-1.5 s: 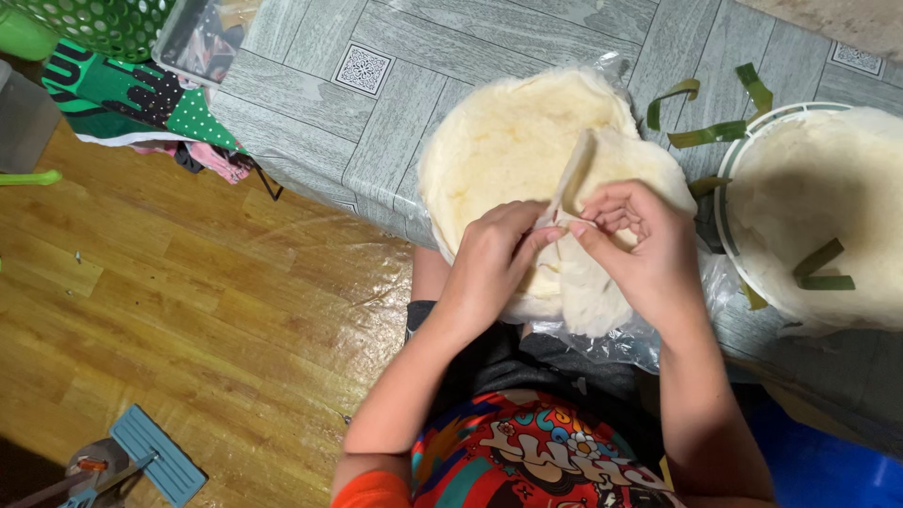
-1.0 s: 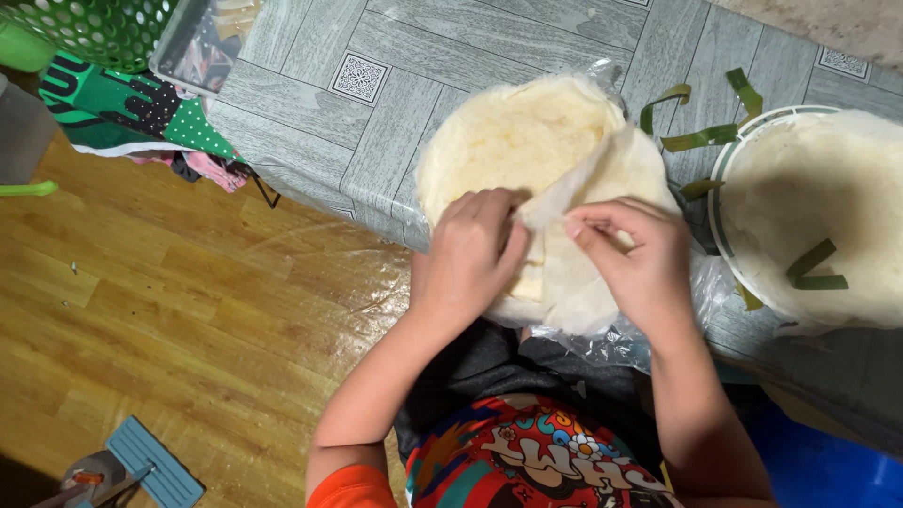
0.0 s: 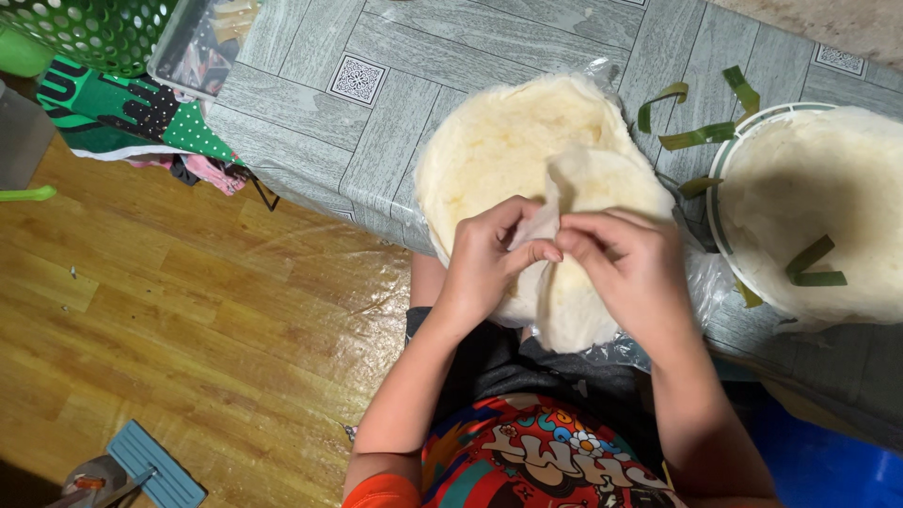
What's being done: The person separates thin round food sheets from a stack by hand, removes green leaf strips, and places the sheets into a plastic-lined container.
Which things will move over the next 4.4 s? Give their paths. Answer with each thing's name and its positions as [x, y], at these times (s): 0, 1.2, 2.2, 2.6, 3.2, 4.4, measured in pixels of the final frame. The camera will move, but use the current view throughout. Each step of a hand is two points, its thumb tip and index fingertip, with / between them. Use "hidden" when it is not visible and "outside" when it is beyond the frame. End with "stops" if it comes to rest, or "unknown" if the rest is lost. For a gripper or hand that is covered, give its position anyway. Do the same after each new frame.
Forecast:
thin round food sheet: [593, 247] [594, 257] [594, 253] [586, 275] [576, 265] [570, 200]
thin round food sheet: [539, 240] [544, 254] [531, 251] [543, 276] [541, 251] [418, 227]
left hand: [559, 251]/[547, 225] [519, 239]/[523, 219] [505, 211]/[519, 197] [547, 229]/[554, 218] [523, 199]/[536, 177] [365, 184]/[389, 174]
right hand: [563, 235]/[567, 216] [577, 225]/[580, 217] [610, 199]/[617, 190] [569, 205]/[569, 198] [597, 193]/[586, 183] [580, 169]/[551, 175]

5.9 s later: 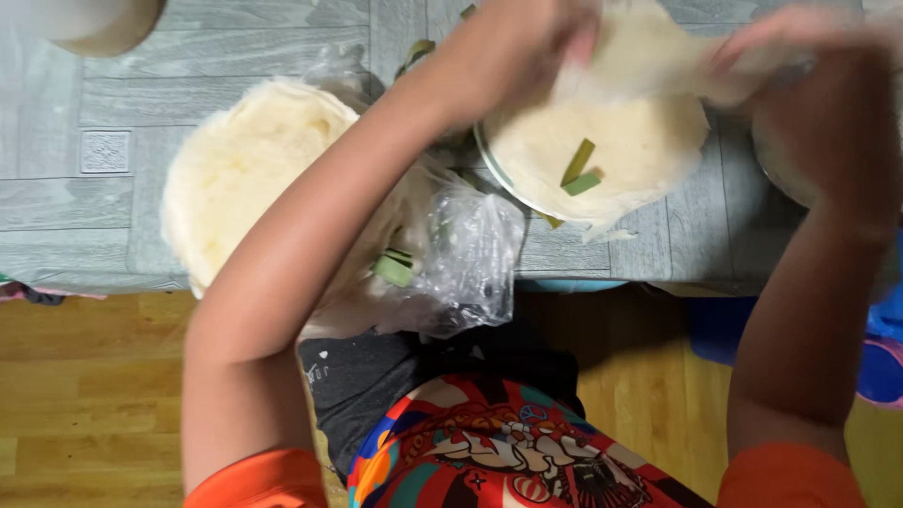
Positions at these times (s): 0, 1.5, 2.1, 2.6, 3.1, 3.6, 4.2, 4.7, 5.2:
thin round food sheet: [649, 59] [489, 147] stops
thin round food sheet: [254, 169] [254, 169] [286, 196] [287, 193] [270, 191] [283, 189] [300, 179] [271, 197] [300, 170]
right hand: [731, 102]/[737, 62] [451, 229]/[453, 204] [423, 204]/[440, 182] [423, 215]/[410, 191] [427, 218]/[411, 225] [436, 224]/[409, 231] [373, 247]/[338, 241] [314, 191]/[317, 185] [297, 211]/[297, 195]

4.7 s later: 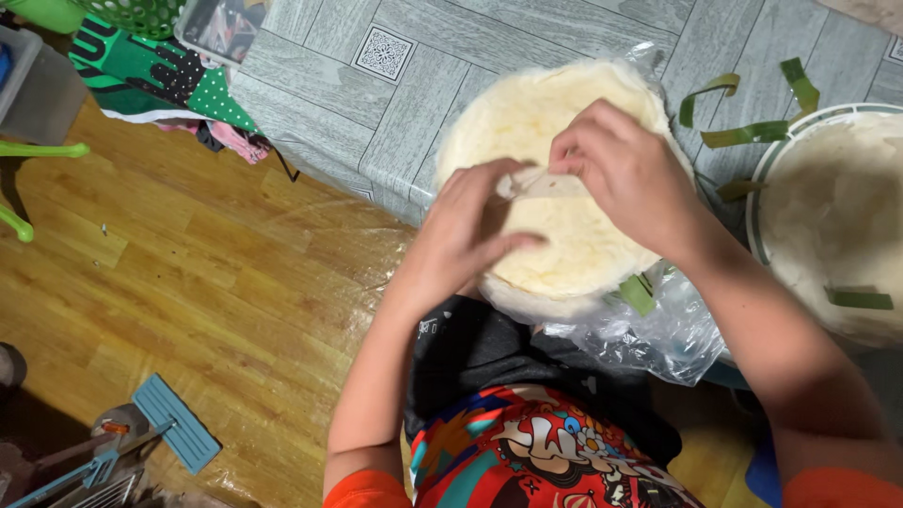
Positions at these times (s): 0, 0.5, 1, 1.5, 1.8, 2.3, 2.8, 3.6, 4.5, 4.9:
thin round food sheet: [543, 162] [554, 142] [572, 115] [605, 127] [654, 91] [620, 78] [627, 78] [855, 258] outside outside
left hand: [530, 237]/[515, 166] [516, 177]/[471, 131] [505, 191]/[471, 164] [558, 177]/[530, 133] [557, 180]/[529, 137] [570, 179]/[548, 126] [571, 180]/[549, 125] [778, 275]/[799, 181] [731, 199]/[751, 193] [614, 267]/[605, 207]
right hand: [553, 167]/[557, 162] [512, 177]/[519, 161] [595, 45]/[616, 43] [596, 91]/[619, 70] [693, 42]/[717, 28] [613, 124]/[632, 39] [589, 66]/[629, 55] [884, 237]/[886, 208] outside [714, 286]/[712, 257]

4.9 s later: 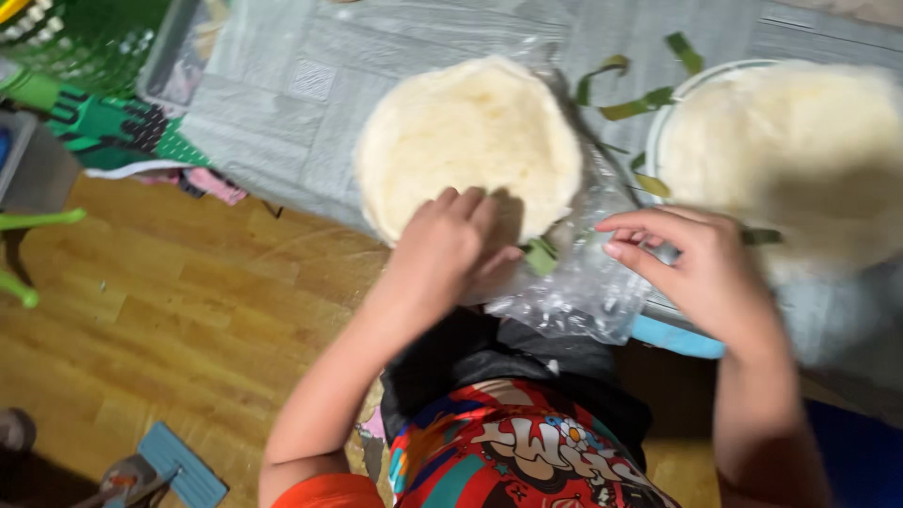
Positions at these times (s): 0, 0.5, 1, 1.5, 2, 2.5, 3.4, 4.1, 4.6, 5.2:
thin round food sheet: [468, 148] [468, 148] [439, 163] [441, 154] [449, 157] [456, 146] [435, 152] [426, 150] [432, 147] [420, 151]
left hand: [515, 246]/[497, 193] [527, 247]/[501, 217] [548, 231]/[507, 208] [526, 204]/[518, 178] [548, 194]/[534, 182] [518, 175]/[504, 192] [455, 154]/[451, 175] [480, 177]/[483, 199] [465, 179]/[465, 181] [444, 119]/[432, 141]
right hand: [613, 250]/[608, 224] [558, 217]/[576, 193] [562, 200]/[580, 184] [556, 194]/[586, 190] [567, 201]/[589, 197] [553, 202]/[566, 183] [539, 192]/[538, 178] [531, 187]/[537, 187] [526, 177]/[552, 171] [511, 113]/[525, 111]

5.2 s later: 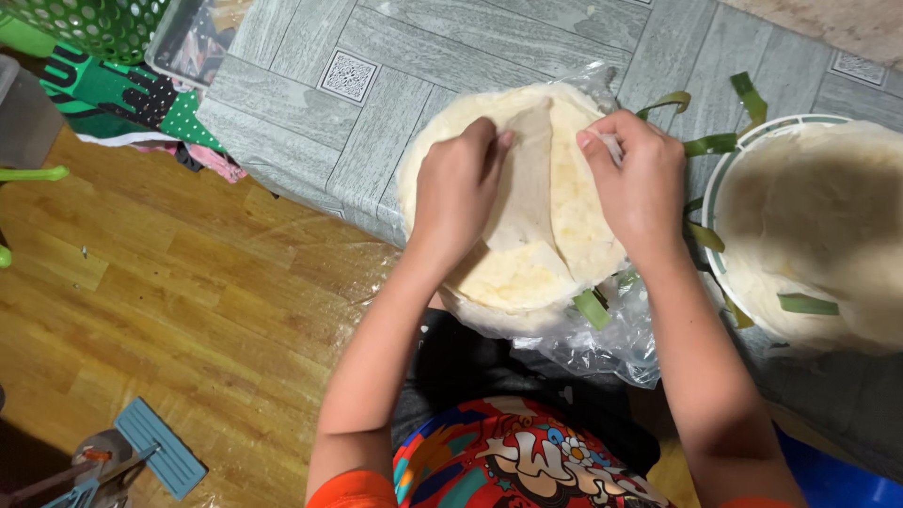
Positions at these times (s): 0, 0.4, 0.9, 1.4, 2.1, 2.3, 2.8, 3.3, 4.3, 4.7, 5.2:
thin round food sheet: [515, 183] [478, 197] [464, 215] [490, 248] [539, 300] [567, 307] [634, 321] [682, 330] [695, 309] [803, 261] [857, 205]
left hand: [512, 135]/[492, 155] [426, 179]/[422, 208] [437, 238]/[443, 258] [534, 290]/[513, 274] [518, 285]/[449, 230] [502, 288]/[499, 247] [553, 317]/[567, 286] [652, 326]/[658, 297] [634, 334]/[639, 302] [846, 217]/[866, 179] [791, 174]/[789, 177]
right hand: [582, 136]/[596, 136] [576, 137]/[589, 134] [512, 173]/[511, 132] [478, 181]/[474, 152] [560, 304]/[551, 320] [626, 314]/[629, 337] [718, 309]/[688, 288] [684, 391]/[674, 285] [741, 288]/[734, 266] [870, 274]/[898, 232] outside

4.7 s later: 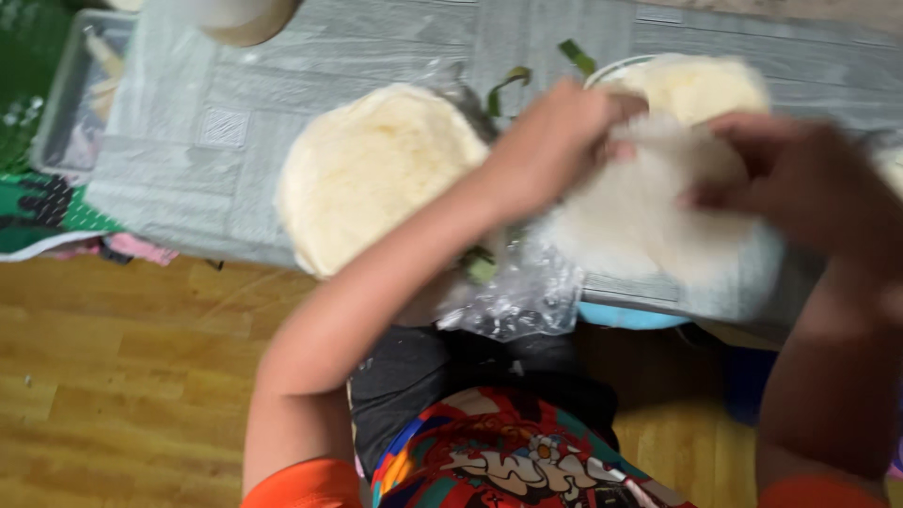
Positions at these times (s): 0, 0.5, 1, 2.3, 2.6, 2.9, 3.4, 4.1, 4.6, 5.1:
thin round food sheet: [656, 198] [695, 138] [653, 165] stops
thin round food sheet: [381, 169] [381, 169] [381, 169] [381, 169] [381, 169] [381, 169] [374, 194] [370, 192] [397, 194] [366, 183]
left hand: [643, 149]/[650, 115] [618, 127]/[619, 130] [454, 229]/[455, 196] [403, 300]/[396, 273] [404, 305]/[396, 275] [404, 304]/[396, 273] [454, 278]/[433, 248] [427, 254]/[416, 252] [411, 233]/[426, 245] [297, 181]/[325, 170]
right hand: [689, 192]/[699, 152] [744, 192]/[748, 184] [586, 223]/[589, 207] [467, 228]/[465, 213] [479, 267]/[497, 205] [481, 272]/[497, 209] [472, 261]/[493, 211] [467, 272]/[476, 231] [453, 252]/[458, 249] [423, 242]/[417, 198]

